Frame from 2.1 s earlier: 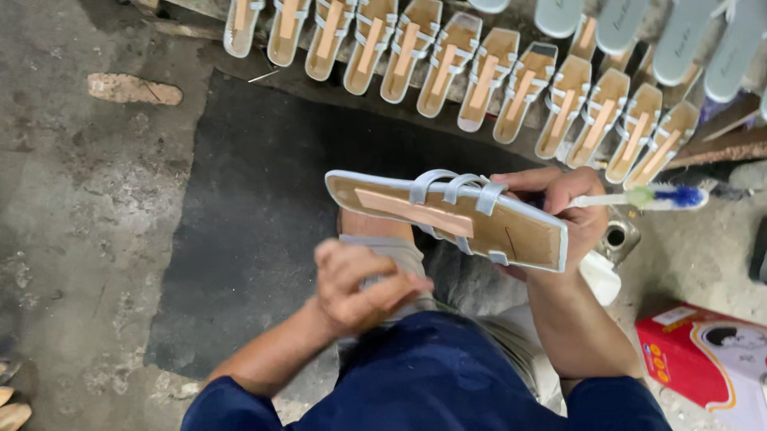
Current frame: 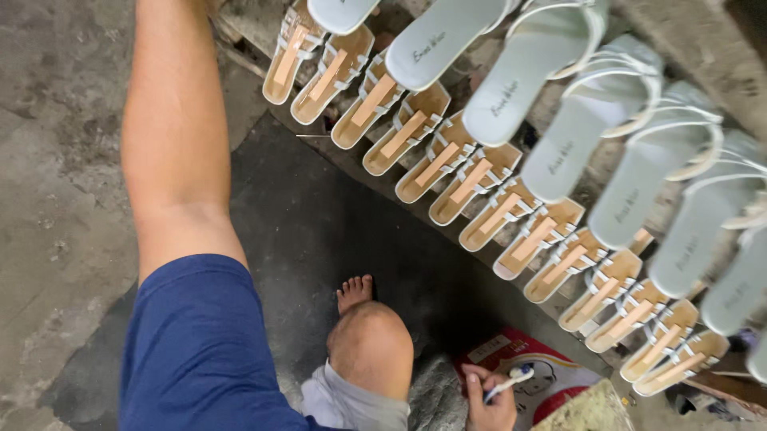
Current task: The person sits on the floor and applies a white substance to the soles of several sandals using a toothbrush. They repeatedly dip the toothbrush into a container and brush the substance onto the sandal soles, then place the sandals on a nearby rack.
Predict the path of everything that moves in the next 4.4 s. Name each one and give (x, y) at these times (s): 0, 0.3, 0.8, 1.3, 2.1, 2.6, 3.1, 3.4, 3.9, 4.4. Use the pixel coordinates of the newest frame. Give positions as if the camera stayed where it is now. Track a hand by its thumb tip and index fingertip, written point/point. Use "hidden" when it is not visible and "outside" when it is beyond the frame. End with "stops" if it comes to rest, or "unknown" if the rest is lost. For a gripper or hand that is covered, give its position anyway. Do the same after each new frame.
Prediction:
pale blue strappy sandal with tan sole: hidden (366, 95) outside outside outside outside outside outside outside outside
white and blue toothbrush: (505, 384) (519, 411) outside outside outside outside outside outside outside outside
left hand: outside (311, 158)/(314, 160) outside outside outside outside outside outside outside outside
right hand: (474, 374)/(486, 386) (491, 398)/(502, 404) outside outside outside outside outside outside outside outside

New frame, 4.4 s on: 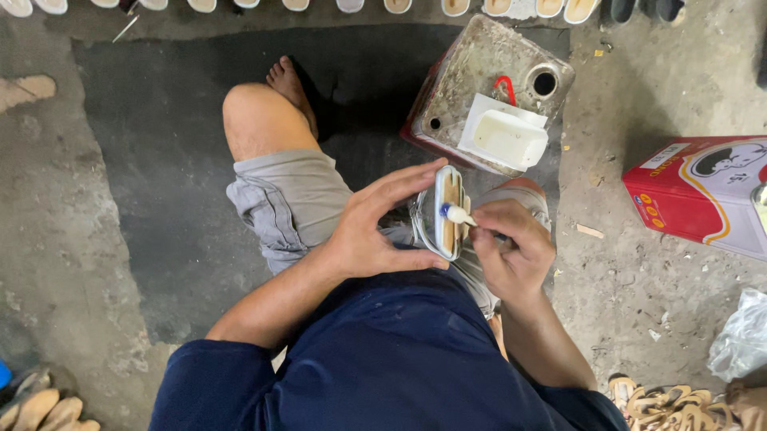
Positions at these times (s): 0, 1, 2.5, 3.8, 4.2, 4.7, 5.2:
pale blue strappy sandal with tan sole: (447, 213) (445, 246) (417, 223) (432, 227) (431, 229) (428, 231) (427, 250)
white and blue toothbrush: (475, 223) (477, 238) (514, 180) (467, 213) (466, 212) (465, 225) (467, 204)
left hand: (440, 266)/(433, 175) (423, 269)/(435, 164) (391, 172)/(411, 167) (415, 195)/(425, 185) (413, 193)/(424, 185) (407, 187)/(423, 182) (400, 197)/(425, 186)
right hand: (478, 225)/(479, 217) (483, 238)/(484, 230) (526, 188)/(524, 177) (476, 216)/(477, 208) (472, 214)/(473, 208) (472, 227)/(473, 220) (467, 212)/(471, 208)

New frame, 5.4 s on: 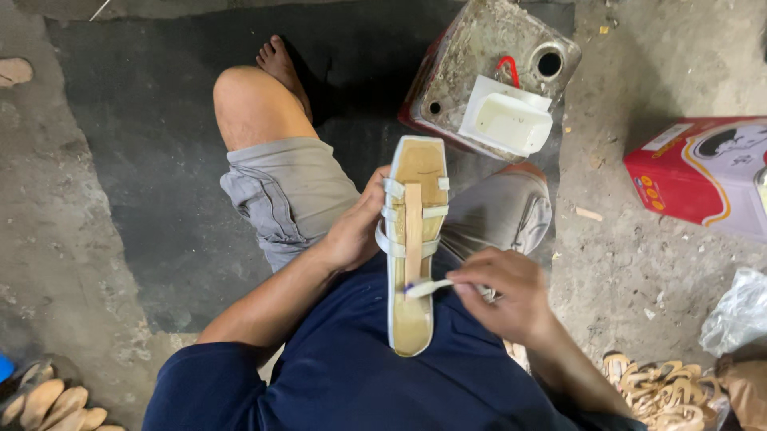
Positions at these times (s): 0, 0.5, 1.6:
pale blue strappy sandal with tan sole: (413, 244) (418, 212) (433, 206)
white and blue toothbrush: (446, 284) (566, 124) (470, 219)
left hand: (381, 186)/(420, 171) (390, 198)/(409, 141) (417, 205)/(397, 129)
right hand: (465, 267)/(464, 266) (535, 121)/(535, 119) (475, 220)/(478, 216)

